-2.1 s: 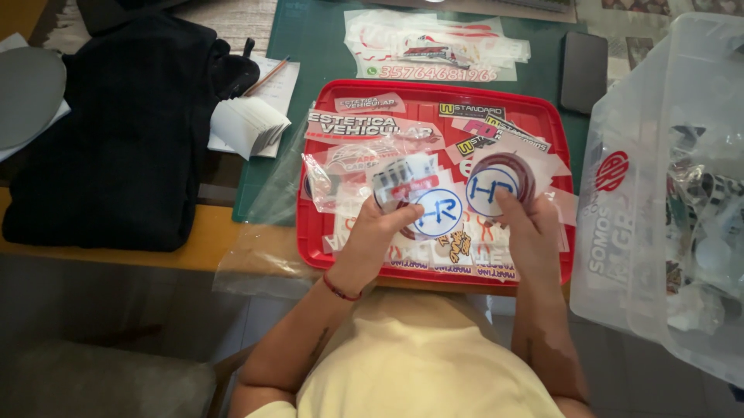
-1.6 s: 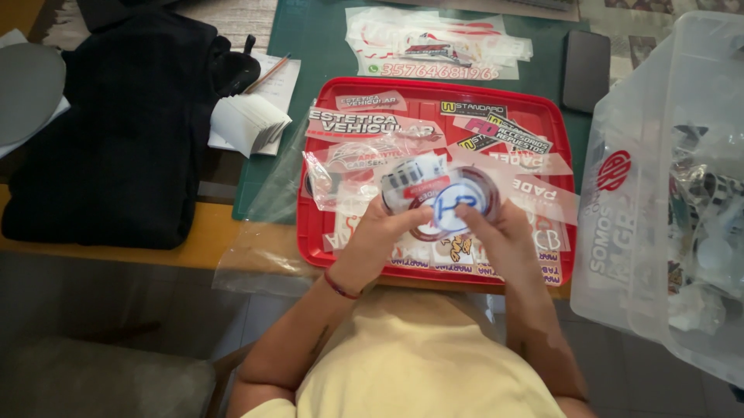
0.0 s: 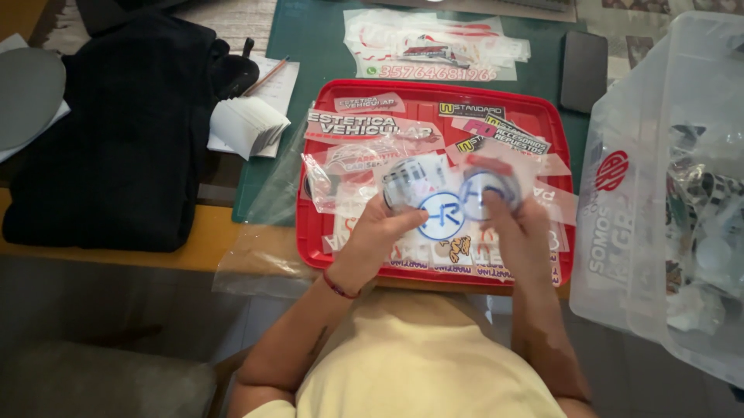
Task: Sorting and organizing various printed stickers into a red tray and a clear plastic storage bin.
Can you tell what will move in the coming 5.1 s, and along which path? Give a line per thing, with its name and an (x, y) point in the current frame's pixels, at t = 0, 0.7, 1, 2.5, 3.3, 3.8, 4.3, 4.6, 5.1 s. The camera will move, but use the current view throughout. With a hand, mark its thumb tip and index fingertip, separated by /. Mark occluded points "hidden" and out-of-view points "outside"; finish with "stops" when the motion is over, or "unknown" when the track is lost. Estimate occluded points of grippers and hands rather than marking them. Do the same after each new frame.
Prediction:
stack of assorted logo stickers: (421, 197) (416, 195) (422, 196) (427, 196) (419, 193) (435, 206) (438, 208) (432, 203) (427, 196)
fanned stack of logo stickers: (493, 188) (481, 193) (487, 190) (496, 183) (516, 181) (489, 193) (496, 189) (497, 187) (477, 197)
left hand: (438, 215)/(433, 187) (438, 213)/(431, 184) (438, 212)/(430, 183) (445, 215)/(435, 187) (435, 213)/(426, 187) (454, 228)/(446, 201) (446, 230)/(440, 204) (443, 224)/(436, 200) (448, 216)/(439, 191)
right hand: (480, 192)/(474, 203) (470, 191)/(475, 218) (478, 200)/(477, 225) (481, 196)/(485, 221) (507, 177)/(508, 190) (471, 193)/(473, 210) (484, 187)/(490, 202) (479, 193)/(485, 211) (441, 208)/(448, 218)

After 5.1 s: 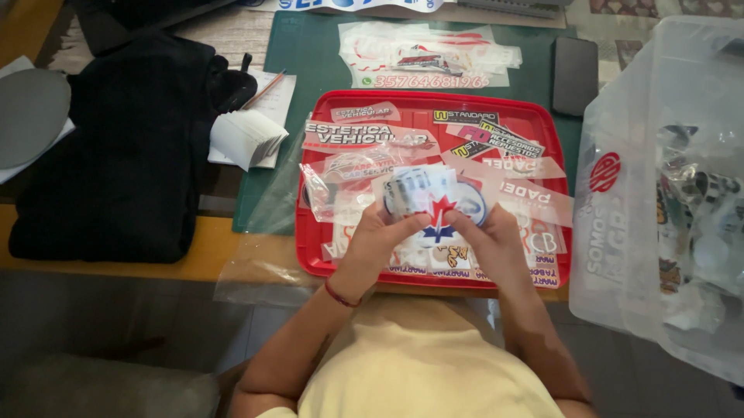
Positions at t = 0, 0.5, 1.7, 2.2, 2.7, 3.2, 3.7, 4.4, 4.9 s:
stack of assorted logo stickers: (421, 202) (413, 201) (400, 190) (413, 197) (444, 228) (433, 218) (424, 201) (421, 200) (410, 198)
fanned stack of logo stickers: (470, 202) (470, 202) (458, 203) (540, 186) (505, 188) (520, 182) (477, 204) (481, 199) (486, 195)
left hand: (442, 221)/(433, 197) (439, 219)/(431, 194) (421, 204)/(409, 182) (411, 206)/(402, 189) (446, 245)/(445, 213) (438, 226)/(436, 217) (445, 209)/(436, 196) (431, 208)/(423, 192) (428, 204)/(421, 192)
right hand: (434, 213)/(442, 222) (455, 199)/(461, 216) (452, 225)/(451, 225) (529, 194)/(537, 203) (489, 200)/(493, 207) (502, 192)/(507, 189) (444, 216)/(446, 218) (468, 212)/(462, 222) (468, 201)/(467, 213)

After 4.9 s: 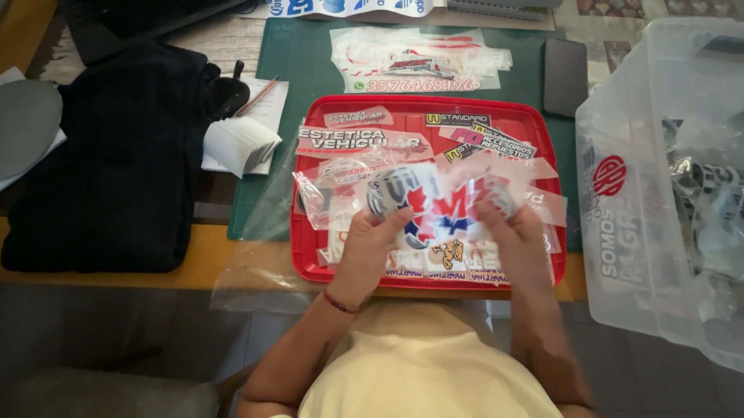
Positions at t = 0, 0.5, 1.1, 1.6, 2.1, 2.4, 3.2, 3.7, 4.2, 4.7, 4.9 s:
stack of assorted logo stickers: (405, 202) (405, 205) (418, 209) (418, 209) (409, 207) (418, 207) (406, 204) (418, 206) (412, 205) stops
fanned stack of logo stickers: (479, 197) (489, 197) (480, 198) (472, 206) (488, 198) (476, 203) (495, 190) (471, 201) (495, 191) (474, 201) (474, 201)
left hand: (422, 208)/(415, 196) (419, 211)/(414, 196) (431, 218)/(427, 206) (440, 222)/(432, 204) (426, 213)/(418, 199) (433, 211)/(428, 198) (422, 207)/(415, 193) (438, 212)/(430, 198) (428, 209)/(419, 197) (433, 211)/(424, 197) (429, 211)/(418, 200)
right hand: (461, 204)/(461, 216) (486, 197)/(484, 208) (453, 211)/(456, 219) (441, 227)/(446, 219) (472, 215)/(478, 208) (448, 222)/(452, 214) (471, 214)/(478, 198) (435, 227)/(447, 207) (476, 212)/(480, 197) (444, 222)/(453, 203) (455, 220)/(458, 201)

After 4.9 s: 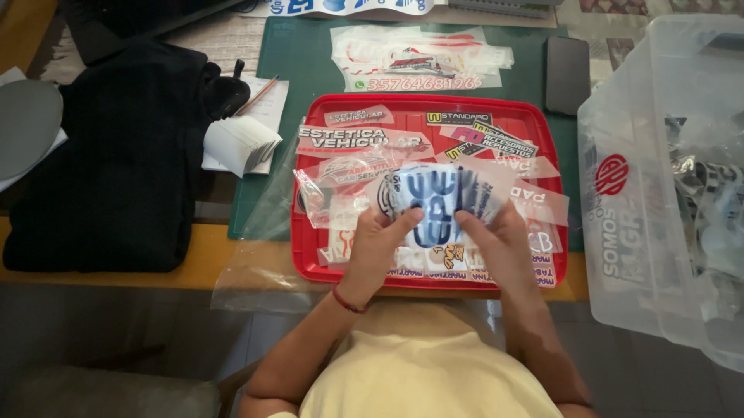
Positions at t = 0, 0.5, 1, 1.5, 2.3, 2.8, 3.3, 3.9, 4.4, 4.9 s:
stack of assorted logo stickers: (412, 202) (400, 209) (427, 221) (417, 206) (411, 202) (399, 198) (414, 202) (410, 202) stops
fanned stack of logo stickers: (474, 199) (490, 193) (483, 191) (471, 202) (475, 199) (497, 188) (476, 198) stops
left hand: (429, 209)/(418, 198) (417, 211)/(411, 194) (439, 229)/(436, 208) (430, 215)/(422, 198) (436, 209)/(422, 201) (415, 204)/(402, 186) (428, 211)/(417, 194) (437, 211)/(422, 196) (432, 209)/(419, 192) (436, 207)/(425, 189)
right hand: (455, 218)/(458, 199) (467, 222)/(473, 202) (469, 223)/(473, 202) (436, 224)/(445, 208) (451, 228)/(452, 212) (481, 205)/(483, 198) (450, 226)/(453, 212) (469, 221)/(462, 206) stops

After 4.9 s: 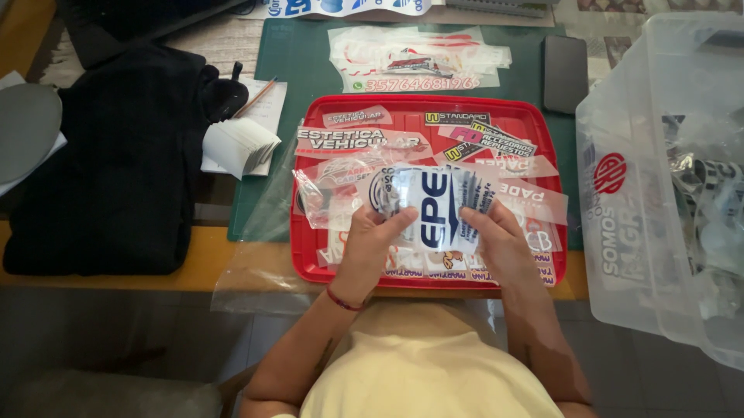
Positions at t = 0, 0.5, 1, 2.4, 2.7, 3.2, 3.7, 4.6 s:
stack of assorted logo stickers: (405, 202) (409, 201) (402, 200) (417, 198) (411, 197) (399, 192) (420, 198) (413, 198)
fanned stack of logo stickers: (473, 201) (470, 198) (464, 200) (456, 198) (458, 195) (471, 196) (461, 196) (460, 194)
left hand: (434, 207)/(423, 188) (433, 208)/(418, 189) (431, 209)/(416, 187) (427, 207)/(415, 194) (426, 207)/(415, 202) (409, 206)/(398, 205) (428, 208)/(415, 197) (422, 207)/(420, 208)
right hand: (467, 223)/(461, 208) (452, 219)/(446, 207) (457, 217)/(446, 208) (448, 215)/(455, 216) (450, 222)/(452, 229) (458, 205)/(459, 218) (449, 212)/(459, 229) (451, 220)/(455, 226)

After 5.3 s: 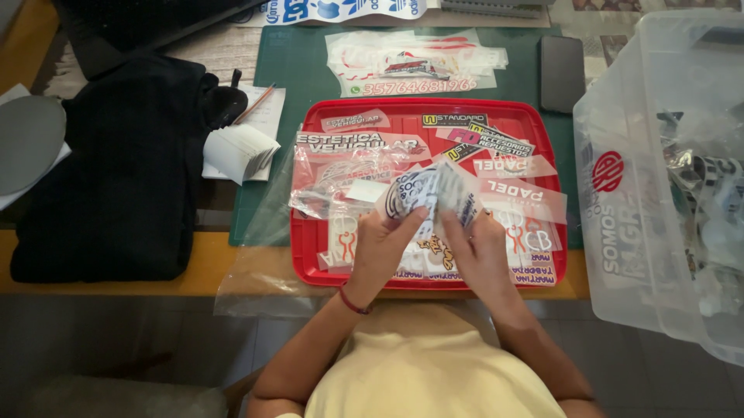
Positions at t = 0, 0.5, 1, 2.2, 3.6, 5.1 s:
fanned stack of logo stickers: (457, 195) (453, 196) (450, 198) (471, 198) stops
left hand: (426, 215)/(420, 202) (421, 205)/(415, 202) (420, 220)/(418, 225) (422, 207)/(420, 199) (417, 203)/(417, 192) (412, 206)/(413, 195)
right hand: (445, 219)/(450, 226) (444, 219)/(459, 208) (428, 230)/(450, 218) (438, 203)/(440, 228) (452, 223)/(446, 217) (453, 230)/(448, 213)

